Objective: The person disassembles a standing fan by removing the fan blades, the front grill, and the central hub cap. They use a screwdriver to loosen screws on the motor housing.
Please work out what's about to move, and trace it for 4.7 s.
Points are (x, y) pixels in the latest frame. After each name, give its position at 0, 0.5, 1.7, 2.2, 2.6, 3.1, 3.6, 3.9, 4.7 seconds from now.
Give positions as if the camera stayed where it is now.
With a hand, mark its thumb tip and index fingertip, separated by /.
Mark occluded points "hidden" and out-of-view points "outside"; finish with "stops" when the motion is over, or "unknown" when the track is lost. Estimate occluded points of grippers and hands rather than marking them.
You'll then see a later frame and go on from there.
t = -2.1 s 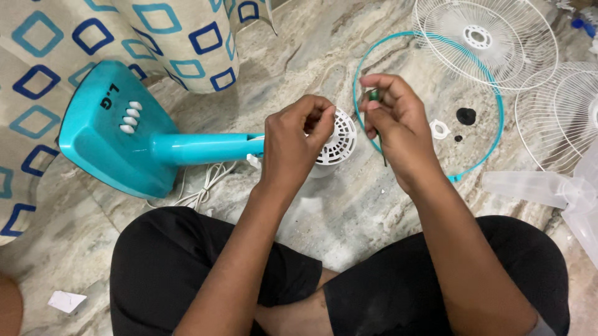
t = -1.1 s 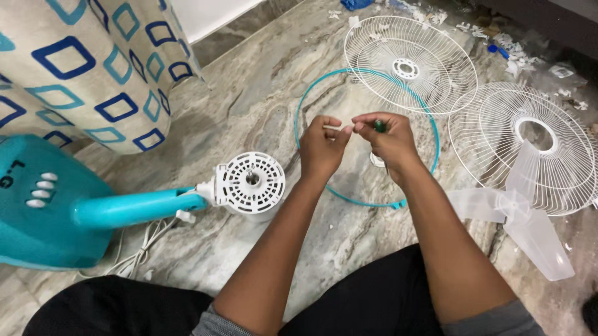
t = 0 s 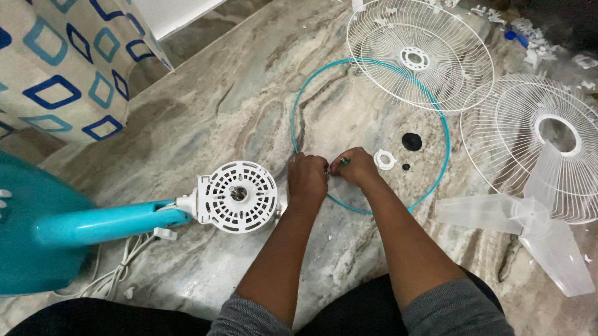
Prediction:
green-handled screwdriver: (344, 162) (345, 157) (273, 171) (257, 175) (246, 183) (236, 191) (229, 198) stops
small metal screw: (328, 171) hidden (301, 211) hidden hidden hidden hidden hidden hidden
left hand: (322, 173)/(326, 170) (326, 170)/(327, 162) (255, 232)/(188, 175) (236, 237)/(218, 197) (240, 235)/(210, 191) (243, 233)/(221, 209) stops
right hand: (333, 172)/(335, 168) (335, 166)/(335, 164) (274, 154)/(278, 144) (254, 178)/(260, 158) (244, 188)/(248, 168) (231, 199)/(236, 180) (219, 208)/(226, 191) (215, 209)/(219, 197) (219, 204)/(207, 166)

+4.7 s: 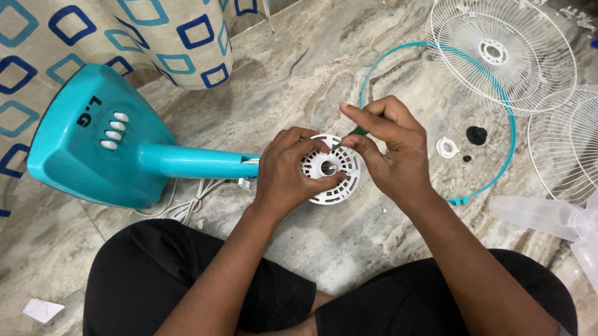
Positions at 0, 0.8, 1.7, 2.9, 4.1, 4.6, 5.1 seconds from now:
right hand: (338, 145)/(342, 105) (343, 149)/(335, 134) (353, 145)/(344, 121) (338, 155)/(340, 130) (347, 146)/(351, 122) (339, 150)/(344, 125) (358, 136)/(347, 121)

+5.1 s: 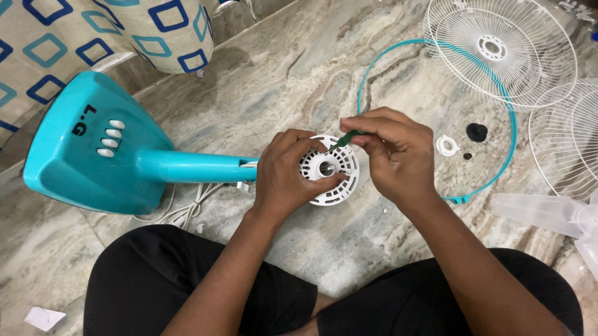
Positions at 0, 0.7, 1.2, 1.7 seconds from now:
right hand: (356, 135)/(344, 120) (349, 142)/(342, 123) (337, 147)/(341, 122) (350, 143)/(341, 126)

